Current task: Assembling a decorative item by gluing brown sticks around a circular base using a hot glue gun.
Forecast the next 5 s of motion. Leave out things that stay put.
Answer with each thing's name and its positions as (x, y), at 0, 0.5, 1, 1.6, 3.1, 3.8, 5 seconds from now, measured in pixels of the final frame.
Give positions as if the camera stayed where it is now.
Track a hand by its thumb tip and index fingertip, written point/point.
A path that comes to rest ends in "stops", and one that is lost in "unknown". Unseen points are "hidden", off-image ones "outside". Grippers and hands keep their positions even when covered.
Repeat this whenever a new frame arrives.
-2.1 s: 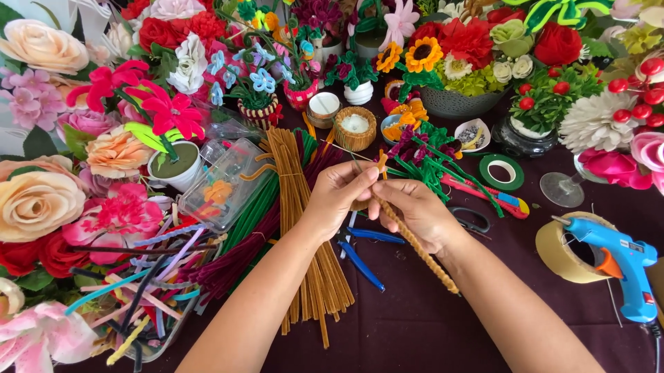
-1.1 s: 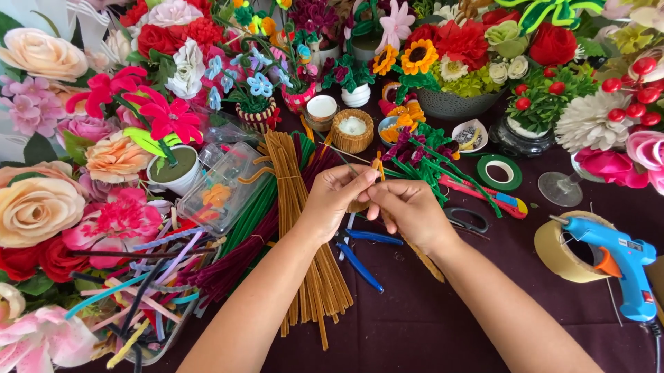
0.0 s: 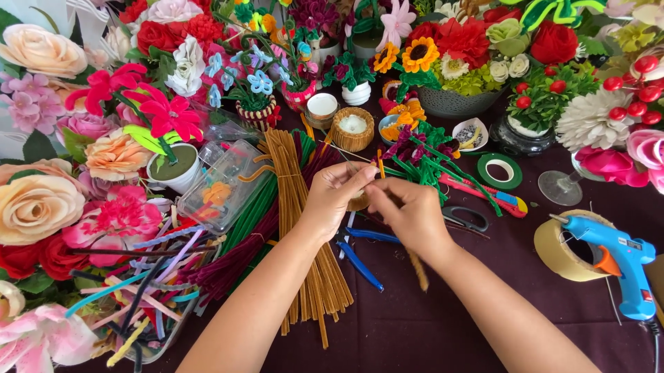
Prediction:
twisted brown pipe-cleaner strand: (415, 261) (409, 244) (411, 242) (416, 256) (436, 284) (411, 243) hidden

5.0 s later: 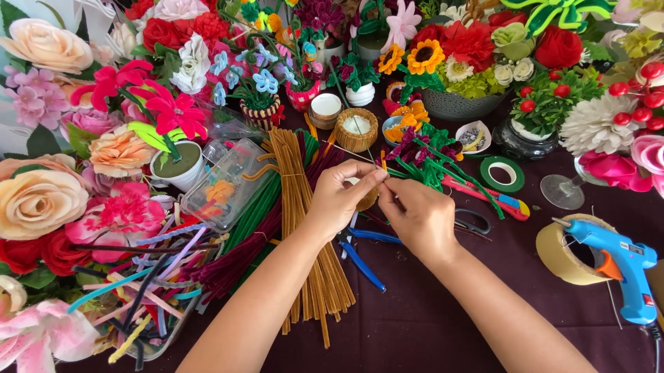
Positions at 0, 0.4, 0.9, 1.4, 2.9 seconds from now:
twisted brown pipe-cleaner strand: hidden (424, 251) (415, 255) (411, 264) (329, 223)
left hand: (382, 173)/(383, 174) (383, 171)/(385, 173) (385, 169)/(384, 170) (381, 179)/(382, 181) (260, 146)/(290, 159)
right hand: (382, 187)/(382, 190) (384, 188)/(379, 186) (387, 182)/(382, 186) (382, 189)/(381, 189) (373, 262)/(356, 253)

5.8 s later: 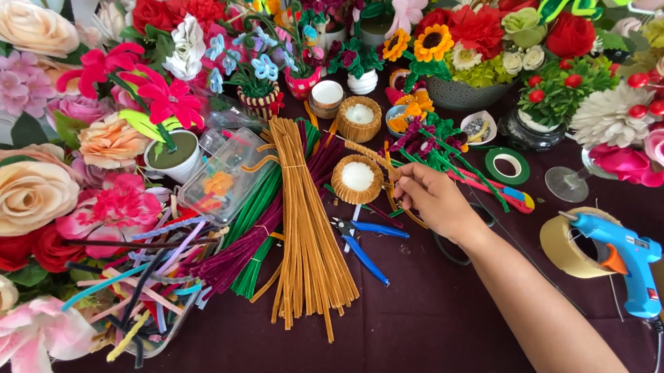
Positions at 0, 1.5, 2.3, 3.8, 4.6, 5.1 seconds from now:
twisted brown pipe-cleaner strand: (382, 163) (335, 172) (304, 209) (400, 175) (421, 244) (421, 244)
left hand: outside (275, 137)/(281, 133) (257, 137)/(268, 135) (310, 130)/(321, 123) (374, 200)/(343, 150) (362, 177)/(345, 146)
right hand: (407, 181)/(391, 181) (385, 201)/(383, 195) (355, 275)/(356, 284) (476, 251)/(474, 252) (602, 278)/(624, 276) (635, 269)/(626, 288)

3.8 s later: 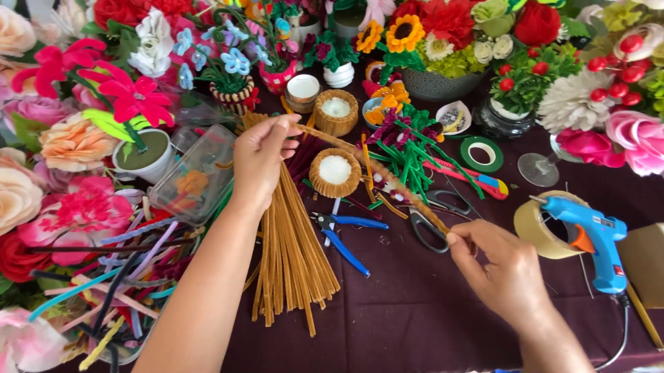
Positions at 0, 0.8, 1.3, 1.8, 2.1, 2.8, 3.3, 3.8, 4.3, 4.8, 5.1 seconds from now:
twisted brown pipe-cleaner strand: (376, 166) (400, 234) stops
round brown ribbed pot with white center: (335, 173) (336, 171) (330, 165) (346, 180) (345, 189) (330, 177) stops
blue hot glue gun: (591, 230) (591, 230) (599, 228) (542, 222) (446, 188) (417, 175) (414, 176) (416, 176) (418, 175) (428, 170) (421, 174)
left hand: (285, 125)/(297, 117) (354, 193)/(322, 144) (339, 170)/(322, 140) (354, 194)/(350, 158) (352, 195)/(346, 166) (350, 203)/(326, 150) (350, 204)/(325, 151) (346, 205)/(326, 151) (344, 206)/(327, 154) (335, 204)/(320, 153) (335, 206)/(322, 155)
right hand: (453, 237)/(452, 239) (572, 257)/(593, 255) (604, 248)/(596, 267) (560, 245)/(532, 247) (460, 198)/(444, 212) (422, 200)/(426, 218) (420, 199)/(429, 217) (423, 200)/(432, 218) (425, 198)/(435, 220) (435, 193)/(441, 217) (429, 197)/(435, 220)

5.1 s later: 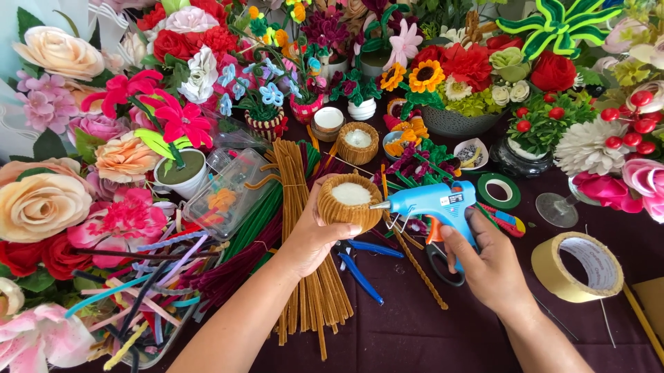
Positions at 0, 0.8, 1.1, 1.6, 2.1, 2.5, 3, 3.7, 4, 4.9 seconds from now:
round brown ribbed pot with white center: (350, 202) (339, 192) (339, 200) (340, 207) (340, 209) (339, 206) (338, 204) (337, 203) (336, 200) (334, 198)
blue hot glue gun: (439, 205) (449, 218) (430, 241) (418, 248) (416, 247) stops
left hand: (355, 230)/(345, 181) (334, 206)/(330, 173) (317, 182)/(343, 177) (328, 187)/(345, 196) (335, 191)/(350, 189) (330, 188)/(334, 174) (328, 186)/(342, 181) (325, 185)/(344, 182) (319, 182)/(335, 182) (315, 180)/(333, 183)
right hand: (446, 228)/(451, 251) (439, 245)/(424, 241) (423, 268)/(432, 220) (412, 274)/(419, 228) (409, 272)/(413, 229) (408, 274)/(408, 239) (407, 277)/(410, 231) stops

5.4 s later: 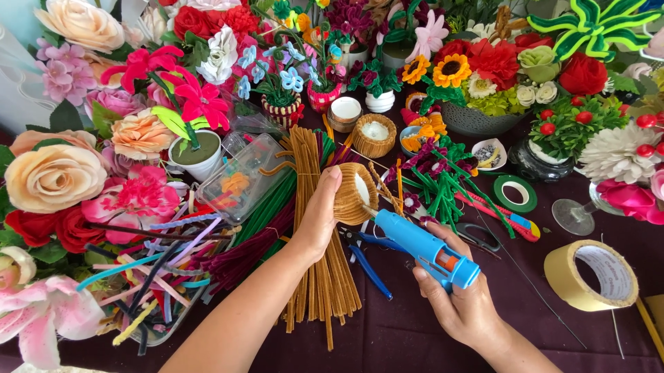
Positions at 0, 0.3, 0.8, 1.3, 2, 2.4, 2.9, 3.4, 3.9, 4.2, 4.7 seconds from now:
twisted brown pipe-cleaner strand: (384, 190) (384, 190) (384, 190) (384, 190) (384, 190) (384, 190) (384, 190) (384, 190) (384, 190) (442, 280) (400, 197)
round brown ribbed pot with white center: (353, 194) (350, 189) (351, 190) (348, 189) (347, 190) (347, 190) (348, 192) (342, 188) (333, 175) (337, 172) (343, 177)
blue hot glue gun: (426, 249) (427, 250) (426, 250) (430, 248) (435, 245) (447, 243) (618, 267) stops
left hand: (335, 173)/(353, 178) (322, 171)/(329, 163) (326, 170)/(353, 166) (320, 167)/(349, 164) (317, 166)/(352, 165) (315, 166)/(357, 168) (321, 166)/(360, 172) (316, 163)/(350, 165) (300, 153)/(334, 160) (307, 151)/(322, 145) (314, 159)/(330, 149)
right hand: (418, 275)/(430, 228) (420, 276)/(430, 230) (417, 277)/(428, 231) (423, 273)/(434, 228) (428, 271)/(437, 226) (437, 269)/(446, 221) (613, 278)/(598, 297) (617, 268)/(643, 297) (392, 190)/(389, 187) (386, 190)/(384, 179) (406, 186)/(399, 166)

